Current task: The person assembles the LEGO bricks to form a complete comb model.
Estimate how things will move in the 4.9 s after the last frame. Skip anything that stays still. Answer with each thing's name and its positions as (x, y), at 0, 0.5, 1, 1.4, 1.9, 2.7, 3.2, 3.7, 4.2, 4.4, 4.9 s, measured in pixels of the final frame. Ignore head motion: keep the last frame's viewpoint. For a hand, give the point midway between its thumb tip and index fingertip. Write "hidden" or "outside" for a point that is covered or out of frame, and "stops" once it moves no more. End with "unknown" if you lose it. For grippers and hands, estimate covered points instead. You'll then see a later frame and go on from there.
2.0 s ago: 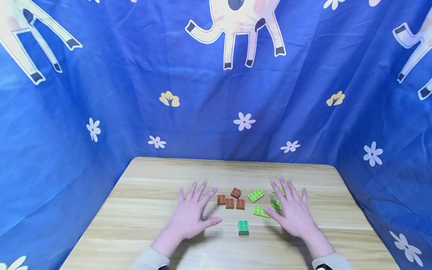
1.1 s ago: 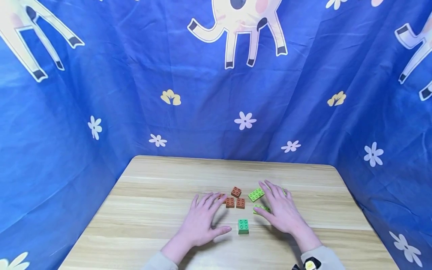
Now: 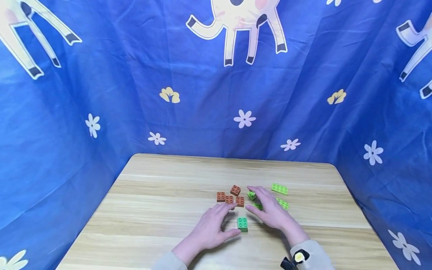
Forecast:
brown square brick: (240, 202) (240, 202) (240, 202) (240, 202) (240, 201) (242, 201) (243, 204) (245, 211) (243, 217) stops
left hand: (227, 218) (231, 221) (233, 223) (234, 224) stops
right hand: (236, 197) (232, 200) (230, 200) (228, 201) (228, 202) (230, 202) (231, 205) (233, 213) (231, 220) stops

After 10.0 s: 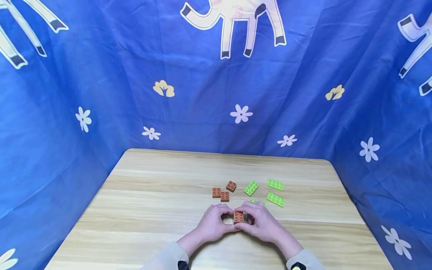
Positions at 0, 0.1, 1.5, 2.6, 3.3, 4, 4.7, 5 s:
lime green rectangular plate: (275, 200) (275, 200) (275, 200) (275, 200) (276, 199) (275, 197) (268, 196) (264, 197)
right hand: (223, 220) (225, 220) (248, 211) (264, 200) (265, 199) (266, 197) (258, 196) (253, 198)

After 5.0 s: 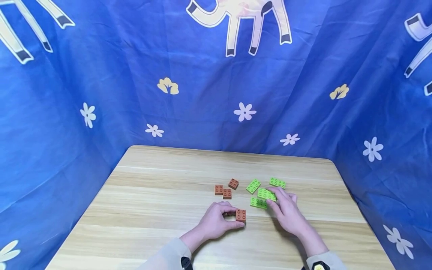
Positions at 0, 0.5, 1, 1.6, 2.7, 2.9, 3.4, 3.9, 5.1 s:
lime green rectangular plate: (267, 195) (259, 202) (253, 206) (247, 212) stops
right hand: (255, 195) (248, 201) (242, 207) (236, 213) (235, 216) stops

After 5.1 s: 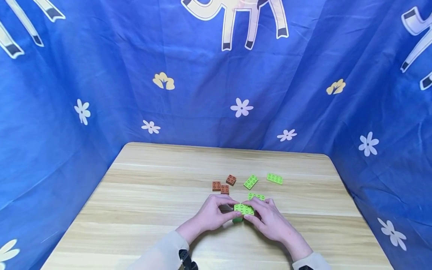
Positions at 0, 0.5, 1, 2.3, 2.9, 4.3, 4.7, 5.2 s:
left hand: (230, 211) (230, 211) (230, 211) (229, 211) (229, 210) (210, 190) (208, 186) (207, 185)

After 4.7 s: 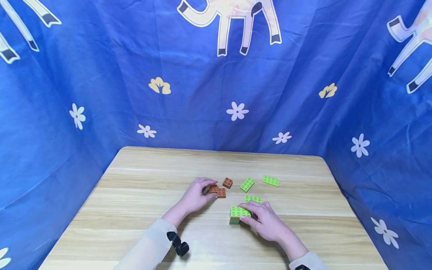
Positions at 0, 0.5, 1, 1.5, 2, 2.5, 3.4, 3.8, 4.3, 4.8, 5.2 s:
brown square brick: (213, 189) (213, 188) (212, 188) (216, 187) (223, 192) (232, 200) (236, 207) stops
left hand: (205, 189) (204, 188) (204, 188) (208, 188) (217, 193) (225, 201) (229, 209) stops

